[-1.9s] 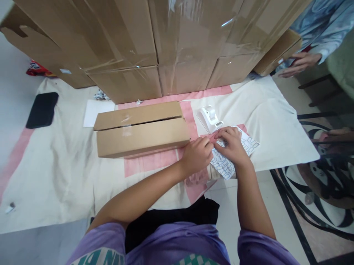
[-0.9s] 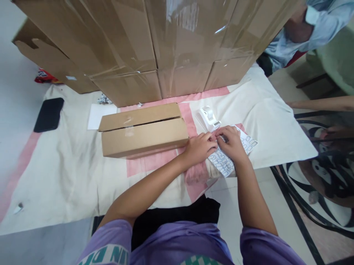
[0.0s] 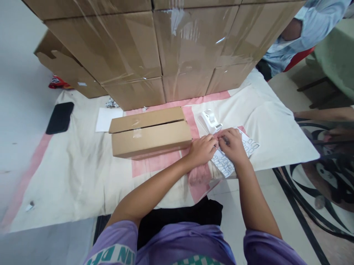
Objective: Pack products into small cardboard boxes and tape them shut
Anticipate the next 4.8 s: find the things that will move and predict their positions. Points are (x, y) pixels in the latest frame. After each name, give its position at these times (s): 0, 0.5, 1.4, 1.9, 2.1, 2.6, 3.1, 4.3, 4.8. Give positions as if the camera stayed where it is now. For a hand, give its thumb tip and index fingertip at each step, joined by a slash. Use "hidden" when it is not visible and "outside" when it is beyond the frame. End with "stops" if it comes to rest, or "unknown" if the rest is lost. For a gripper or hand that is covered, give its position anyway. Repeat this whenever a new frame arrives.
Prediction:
right hand: (221, 139)/(218, 139) (218, 160)/(215, 152) (219, 159)/(215, 155) (219, 159)/(215, 155) (219, 159)/(215, 155) (218, 160)/(214, 155) (225, 149)/(221, 146) (235, 150)/(234, 147) (235, 161)/(231, 154)

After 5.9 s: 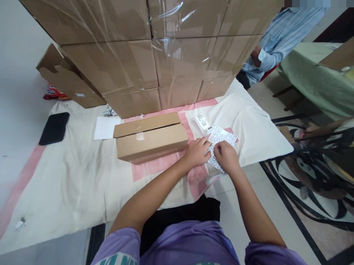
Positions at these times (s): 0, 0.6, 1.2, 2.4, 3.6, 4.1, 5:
small sticker label: hidden hidden hidden hidden hidden (222, 143) (181, 137)
left hand: (209, 152)/(210, 148) (209, 152)/(209, 147) (209, 152)/(208, 147) (208, 151)/(208, 147) (210, 152)/(210, 145) (212, 157)/(218, 155) (129, 125)/(128, 115)
right hand: (215, 148)/(214, 149) (214, 145)/(213, 149) (215, 146)/(214, 148) (214, 148)/(213, 149) (217, 148)/(217, 146) (222, 142)/(228, 139) (181, 136)/(183, 137)

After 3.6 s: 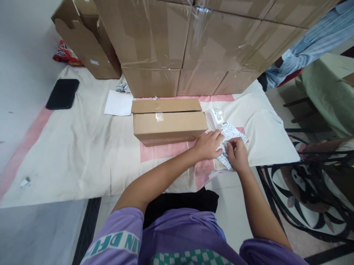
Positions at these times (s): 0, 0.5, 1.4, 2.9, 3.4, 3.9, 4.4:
small cardboard box: (168, 121) (168, 121) (161, 124) (168, 122) stops
small sticker label: hidden (234, 141) (198, 126) (191, 135) stops
left hand: (221, 148)/(221, 140) (223, 153)/(228, 152) (147, 104)/(146, 92) (146, 104)/(145, 92) stops
right hand: (228, 144)/(228, 143) (234, 139)/(240, 138) (199, 125)/(200, 127) (189, 138)/(196, 136) (187, 138)/(196, 136) (188, 137)/(192, 134) (188, 135)/(191, 136)

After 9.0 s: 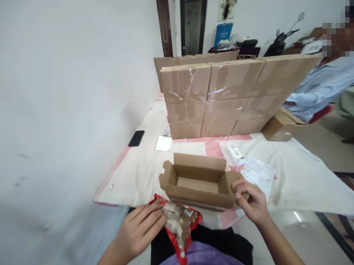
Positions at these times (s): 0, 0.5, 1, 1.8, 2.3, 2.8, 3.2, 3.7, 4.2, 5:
small cardboard box: (198, 183) (200, 194) (201, 184) (196, 176) (196, 176) (196, 173) (194, 173) (198, 174) (197, 174) (195, 177)
red snack packet: (178, 223) (189, 203) (200, 182) (200, 182) (200, 182) hidden hidden hidden hidden hidden
right hand: (236, 192)/(238, 198) (232, 207)/(230, 206) (243, 209)/(252, 196) (213, 202)/(219, 185) (214, 199)/(210, 184) (218, 189)/(222, 170) (219, 184)/(225, 162) (219, 181)/(220, 166) (222, 182)/(218, 172) (221, 181)/(218, 171)

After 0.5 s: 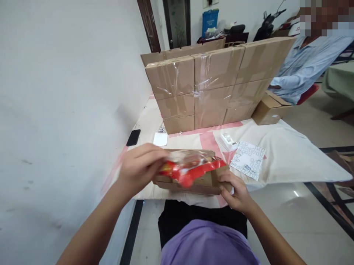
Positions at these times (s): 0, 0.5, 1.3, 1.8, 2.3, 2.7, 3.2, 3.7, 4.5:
small cardboard box: (192, 177) (192, 168) (189, 163) (189, 163) (189, 161) (188, 162) (191, 162) (191, 162) (189, 165)
red snack packet: (180, 183) (187, 164) (187, 164) (187, 164) hidden hidden hidden hidden hidden
right hand: (221, 185)/(219, 184) (231, 185)/(236, 172) (206, 183)/(209, 167) (206, 181)/(202, 168) (209, 172)/(213, 155) (210, 167)/(214, 148) (210, 165)/(210, 152) (213, 165)/(209, 158) (213, 165)/(209, 157)

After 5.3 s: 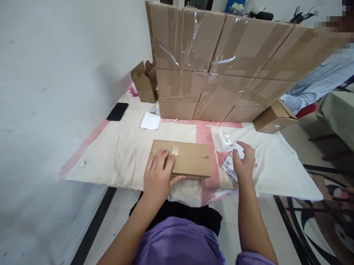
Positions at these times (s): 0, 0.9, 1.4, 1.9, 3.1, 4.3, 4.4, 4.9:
small cardboard box: (180, 159) (179, 130) (179, 127) (176, 125) stops
left hand: (183, 173)/(175, 157) (181, 139)/(176, 125) (180, 137)/(175, 129) (243, 147)/(242, 147) (230, 154)/(224, 129) (230, 153)/(226, 131) stops
right hand: (234, 151)/(234, 145) (226, 145)/(226, 136) (231, 136)/(228, 134) unknown

